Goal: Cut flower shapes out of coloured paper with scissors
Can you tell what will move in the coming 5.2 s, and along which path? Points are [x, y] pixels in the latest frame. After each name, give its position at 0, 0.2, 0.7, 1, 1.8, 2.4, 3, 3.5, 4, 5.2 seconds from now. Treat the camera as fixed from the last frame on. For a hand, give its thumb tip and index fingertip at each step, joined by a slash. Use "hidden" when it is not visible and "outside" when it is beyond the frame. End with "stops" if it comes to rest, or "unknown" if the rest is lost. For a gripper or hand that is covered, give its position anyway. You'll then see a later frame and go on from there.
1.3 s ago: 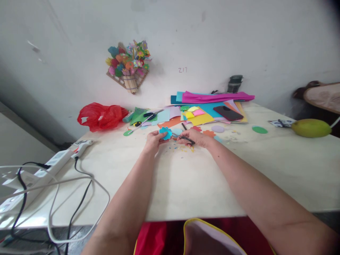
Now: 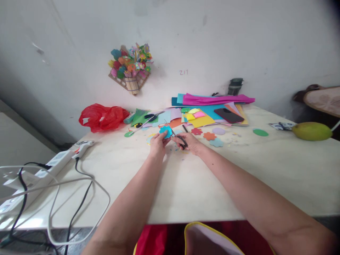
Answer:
black-handled scissors: [180, 139] [179, 139] [177, 141] [176, 141] [177, 140] [180, 137] [183, 143] [184, 146] stops
bright blue paper flower: [166, 132] [166, 132] [166, 131] [166, 132] [164, 132] [165, 134] [169, 137] [173, 139] [177, 142] [169, 138]
pale blue paper flower: hidden hidden hidden hidden hidden hidden hidden hidden [177, 146] [179, 132]
left hand: [167, 131]/[165, 133] [168, 132]/[165, 134] [168, 131]/[165, 135] [168, 131]/[165, 135] [166, 130]/[164, 132] [167, 133]/[166, 134] [172, 136]/[171, 138] [174, 136]/[174, 140] [175, 135]/[175, 137] [167, 136]/[165, 135]
right hand: [171, 140]/[174, 141] [169, 139]/[173, 141] [167, 139]/[172, 141] [166, 140]/[170, 140] [167, 141]/[172, 141] [175, 143]/[179, 139] [186, 144]/[185, 141] [174, 136]/[177, 138] [175, 135]/[180, 139] [181, 134]/[183, 133]

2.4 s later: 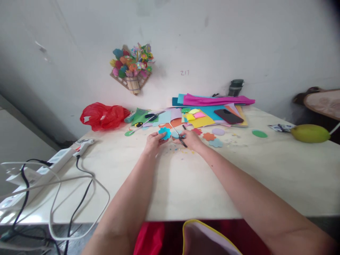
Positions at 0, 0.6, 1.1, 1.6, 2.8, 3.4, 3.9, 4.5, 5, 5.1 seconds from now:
black-handled scissors: [180, 137] [183, 143] [184, 146] stops
bright blue paper flower: [165, 133] [169, 136] [172, 139] [177, 142] [169, 137] [165, 145] stops
pale blue paper flower: hidden hidden hidden [176, 146] [179, 132] stops
left hand: [167, 133]/[166, 133] [171, 136]/[171, 137] [174, 136]/[173, 140] [175, 135]/[175, 137] [167, 135]/[165, 135] [167, 145]/[165, 139] [150, 127]/[150, 130] [170, 147]/[162, 133] unknown
right hand: [175, 142]/[179, 139] [185, 144]/[184, 141] [174, 136]/[177, 138] [175, 135]/[180, 139] [181, 134]/[183, 133] [180, 135]/[181, 137] stops

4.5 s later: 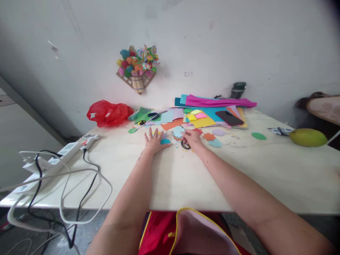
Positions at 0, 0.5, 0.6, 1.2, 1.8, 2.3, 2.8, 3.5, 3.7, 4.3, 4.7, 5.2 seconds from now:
black-handled scissors: [184, 144] [184, 144] [184, 144] [184, 144] [184, 144] [184, 144] [184, 143] [186, 136] [185, 133] [184, 132] [185, 130] [186, 134]
pale blue paper flower: [178, 132] [178, 132] [178, 132] [176, 133] [176, 135] [176, 134] [161, 127] [162, 128] [162, 129] [170, 131] [174, 133] [167, 130]
right hand: [180, 133]/[183, 137] [180, 134]/[182, 137] [181, 133]/[182, 138] [182, 135]/[176, 130] [184, 132]/[181, 134] [179, 136]/[181, 139] [185, 137]/[184, 135] [189, 140]/[185, 135] [183, 136]/[183, 133] [177, 136]/[181, 132] [179, 134]/[183, 129] [179, 135]/[182, 136]

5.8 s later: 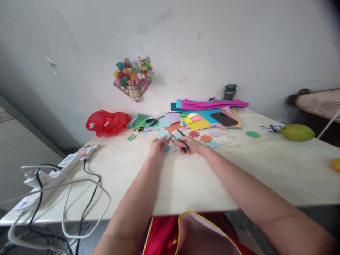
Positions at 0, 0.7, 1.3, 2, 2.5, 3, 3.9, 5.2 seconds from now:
right hand: [174, 143]/[178, 146] [174, 144]/[179, 146] [174, 145]/[178, 146] [174, 143]/[177, 147] [174, 145]/[177, 147] [174, 145]/[177, 146] [175, 143]/[178, 147] [179, 148]/[179, 147]

